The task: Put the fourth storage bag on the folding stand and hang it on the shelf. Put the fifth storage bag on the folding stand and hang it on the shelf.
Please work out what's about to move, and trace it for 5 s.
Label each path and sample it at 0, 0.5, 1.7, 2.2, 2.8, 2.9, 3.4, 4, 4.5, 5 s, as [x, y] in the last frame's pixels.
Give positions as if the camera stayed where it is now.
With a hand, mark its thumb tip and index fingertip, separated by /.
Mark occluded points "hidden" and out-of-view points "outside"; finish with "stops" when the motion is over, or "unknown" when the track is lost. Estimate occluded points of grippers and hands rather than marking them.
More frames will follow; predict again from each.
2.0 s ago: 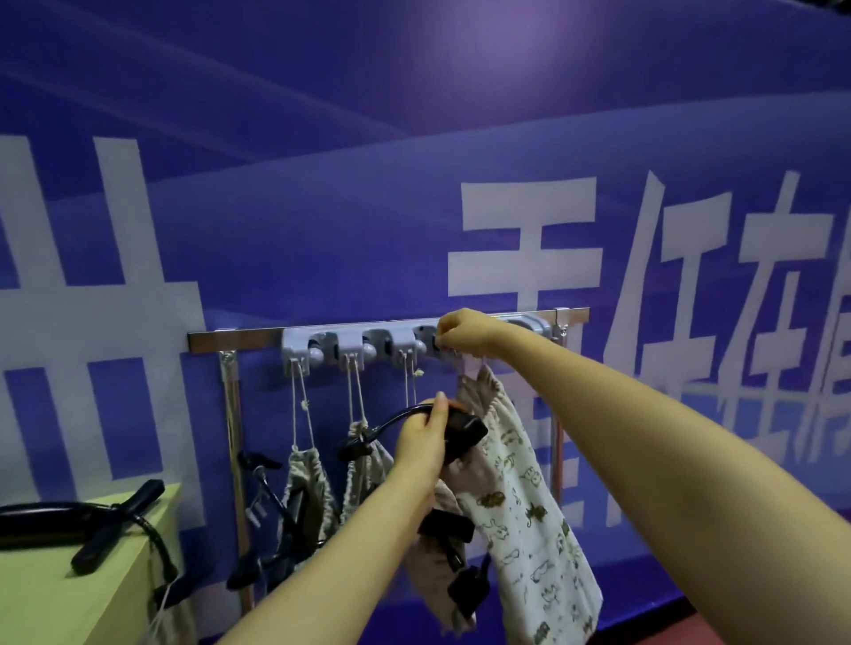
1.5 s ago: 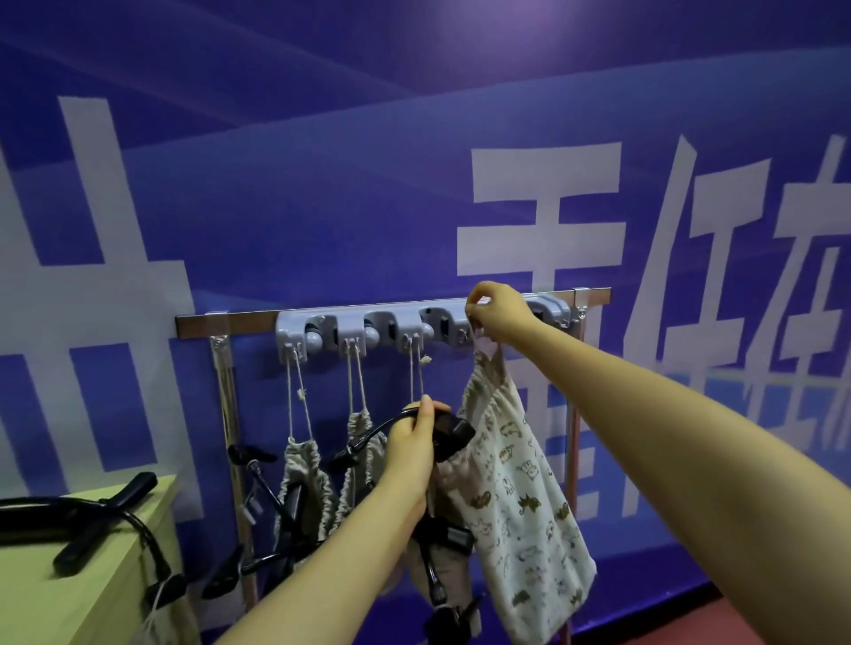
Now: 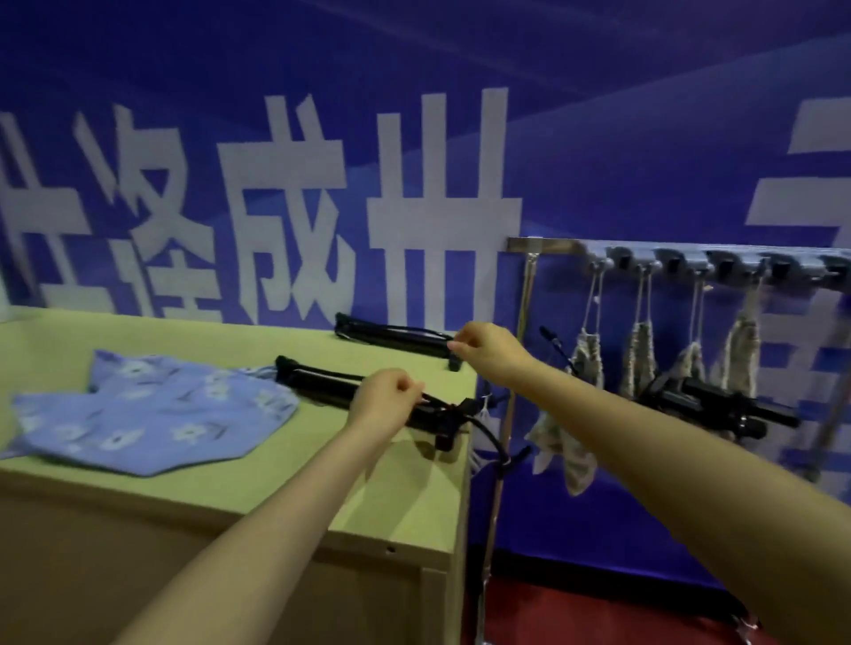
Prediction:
blue floral drawstring bag: [186, 423] [144, 430] [111, 433] [195, 434] [242, 442] [246, 434] [262, 417] [258, 418] [276, 397] [281, 340]
black hand pump with hose: [348, 391] [348, 391] [348, 391] [348, 391] [348, 391] [348, 391] [364, 392] [349, 365] [424, 310] [487, 242]
left hand: [422, 384]/[419, 405] [276, 433]/[248, 418] [244, 374]/[238, 399] [266, 298]/[273, 314] [262, 311]/[264, 337] [234, 321]/[242, 346] [227, 322]/[243, 343] [231, 322]/[241, 346] [260, 279]/[268, 302] [315, 134]/[314, 170]
right hand: [448, 340]/[457, 350] [338, 442]/[342, 409] [298, 409]/[289, 418] [277, 403]/[281, 386] [274, 413]/[271, 402] [290, 373]/[278, 367] [369, 400]/[387, 385] [364, 389]/[372, 380] [423, 333]/[420, 297] [465, 287]/[460, 246]

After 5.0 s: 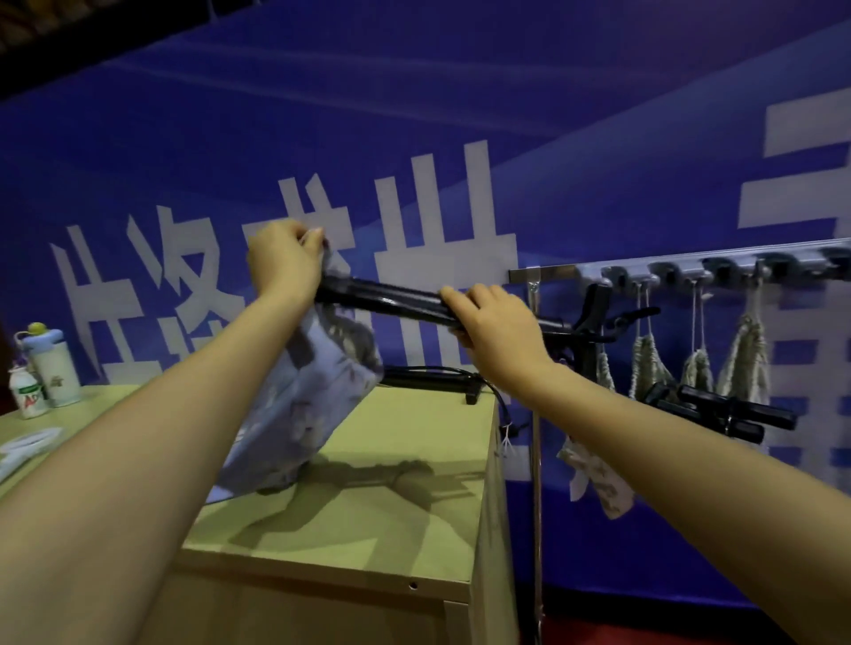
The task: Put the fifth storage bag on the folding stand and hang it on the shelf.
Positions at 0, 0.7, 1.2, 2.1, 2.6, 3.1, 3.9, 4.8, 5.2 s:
blue floral drawstring bag: [299, 399] [649, 447] [671, 499] [645, 488] [627, 484] [609, 479] [645, 473] [630, 455] [647, 460]
black hand pump with hose: [439, 310] [836, 306] [759, 419] [741, 364] [671, 368] [608, 372] [615, 379] [590, 365] [540, 351]
left hand: [312, 223]/[316, 251] [606, 299]/[586, 315] [677, 402]/[679, 421] [634, 364]/[650, 374] unknown
right hand: [458, 330]/[449, 295] [826, 343]/[837, 288] [768, 455]/[746, 436] [660, 408]/[650, 396] unknown

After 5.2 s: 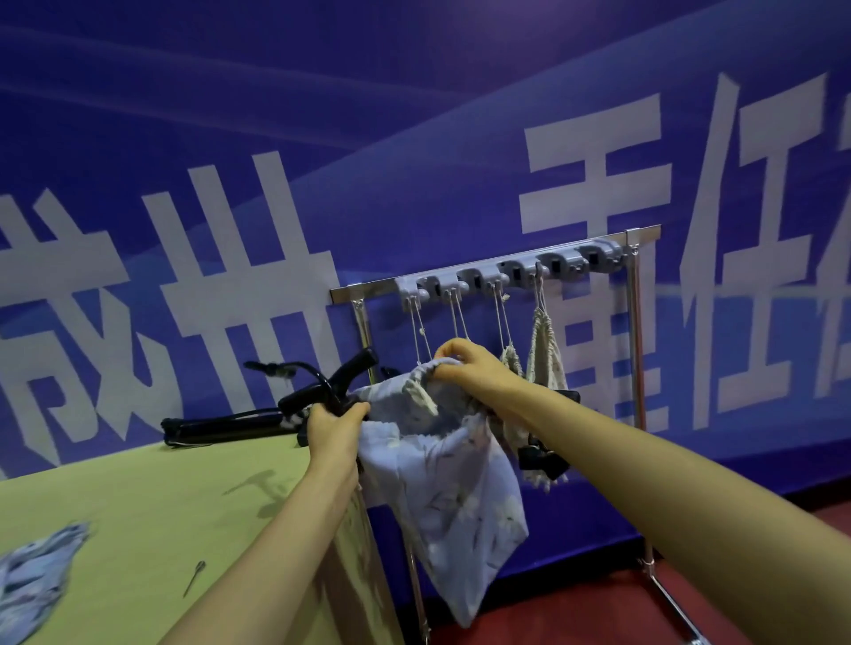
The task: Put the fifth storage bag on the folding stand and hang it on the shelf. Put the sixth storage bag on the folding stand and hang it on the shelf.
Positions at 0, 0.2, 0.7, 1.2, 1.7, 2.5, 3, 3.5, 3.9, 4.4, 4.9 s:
blue floral drawstring bag: [452, 485] [466, 495] [535, 502] [598, 487] [679, 427] [609, 373] [605, 371] [599, 369] [595, 404] [595, 404] hidden
black hand pump with hose: [332, 391] [357, 390] [446, 384] [512, 365] [593, 359] [558, 329] [566, 331] [569, 349] [570, 365] [570, 365] hidden
blue floral drawstring bag: [32, 579] [32, 579] [32, 579] [32, 579] [32, 579] [32, 579] [32, 579] [32, 579] [32, 579] [32, 579] outside
left hand: [365, 402]/[350, 398] [395, 402]/[383, 397] [473, 406]/[457, 396] [541, 393]/[518, 384] [599, 356]/[596, 369] [557, 334]/[554, 334] [569, 335]/[566, 331] [563, 362]/[551, 357] [446, 387]/[450, 385] [124, 559]/[119, 569] [2, 603]/outside
right hand: [430, 367]/[436, 370] [413, 364]/[419, 363] [493, 361]/[471, 365] [548, 306]/[546, 325] [625, 254]/[615, 268] [563, 258]/[560, 260] [588, 258]/[581, 263] [571, 288]/[583, 282] [489, 293]/[498, 308] [195, 533]/[228, 511] [204, 548]/[219, 541]

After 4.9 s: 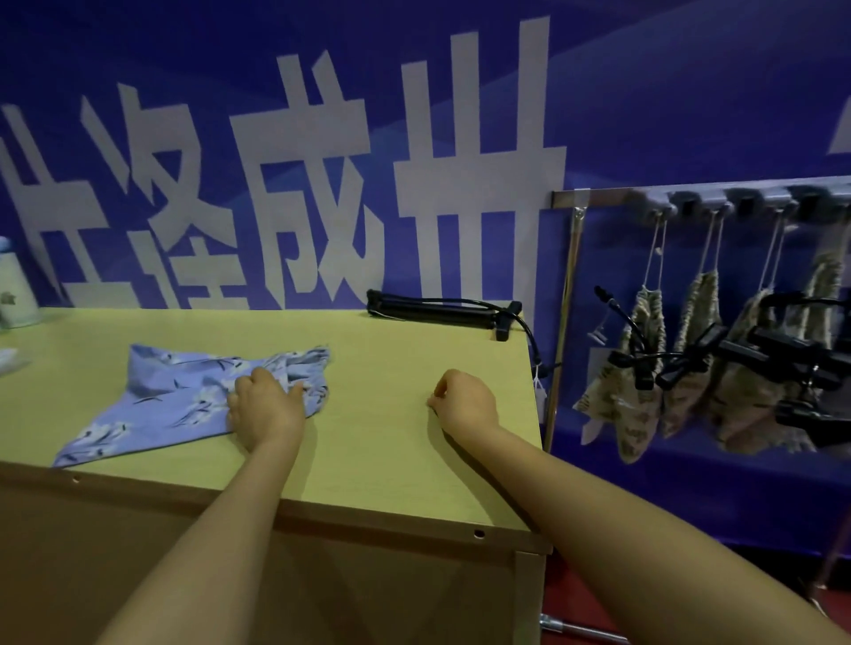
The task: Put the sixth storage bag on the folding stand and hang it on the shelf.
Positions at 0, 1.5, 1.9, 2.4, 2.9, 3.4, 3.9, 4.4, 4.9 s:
blue floral drawstring bag: [193, 399] [349, 373] [360, 371] [346, 368] [345, 365] [342, 373] [338, 372] [339, 370] [352, 383]
black hand pump with hose: [439, 313] [439, 313] [439, 313] [439, 313] [436, 314] [441, 320] [441, 332] [450, 320] [512, 320]
left hand: [295, 384]/[261, 385] [390, 332]/[412, 293] [419, 336]/[434, 293] [389, 344]/[387, 307] [386, 344]/[378, 311] [382, 347]/[371, 318] [379, 347]/[370, 318] [373, 354]/[371, 325] [342, 341]/[324, 343]
right hand: [433, 395]/[441, 395] [435, 371]/[427, 363] [428, 381]/[428, 391] [440, 337]/[427, 338] [459, 321]/[460, 289] [464, 318]/[463, 304] [458, 335]/[466, 330] [486, 323]/[482, 310] [567, 334]/[559, 316]

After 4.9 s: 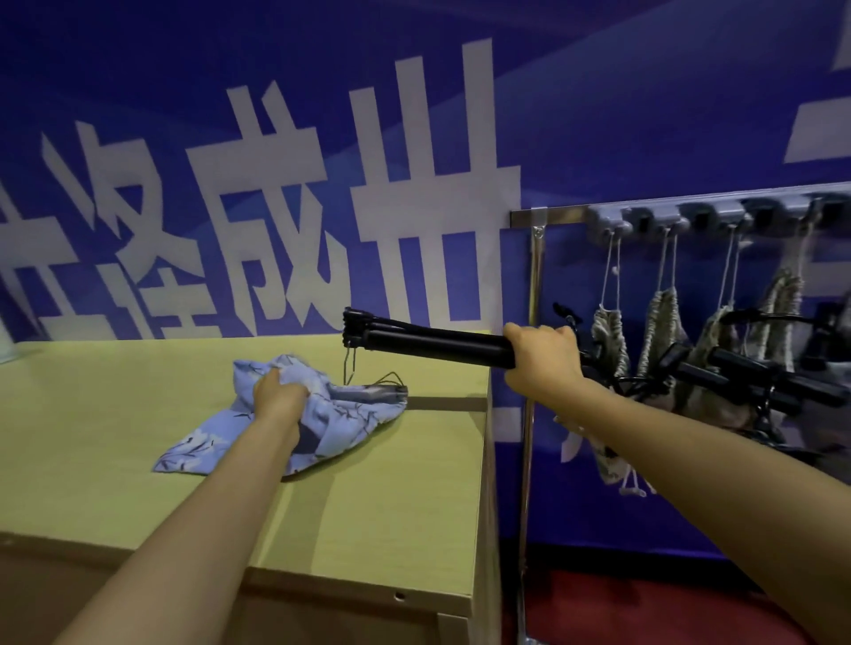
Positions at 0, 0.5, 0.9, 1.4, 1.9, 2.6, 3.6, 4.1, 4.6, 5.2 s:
blue floral drawstring bag: [299, 423] [307, 417] [327, 418] [367, 427] [326, 434] [298, 433] [338, 414] [553, 393] outside outside
black hand pump with hose: [465, 348] [460, 357] [448, 373] [478, 379] [420, 428] [443, 426] [465, 429] [623, 328] outside outside
left hand: [293, 377]/[278, 378] [306, 358]/[304, 311] [363, 342]/[394, 285] [457, 331]/[470, 262] [384, 329]/[390, 284] [440, 393]/[442, 364] [494, 411]/[458, 419] [662, 301]/[596, 319] outside outside
right hand: [516, 364]/[509, 345] [520, 351]/[506, 334] [479, 369]/[465, 350] [419, 393]/[422, 384] [380, 377]/[390, 385] [452, 372]/[450, 383] [536, 353]/[525, 350] [759, 185]/[772, 216] outside outside

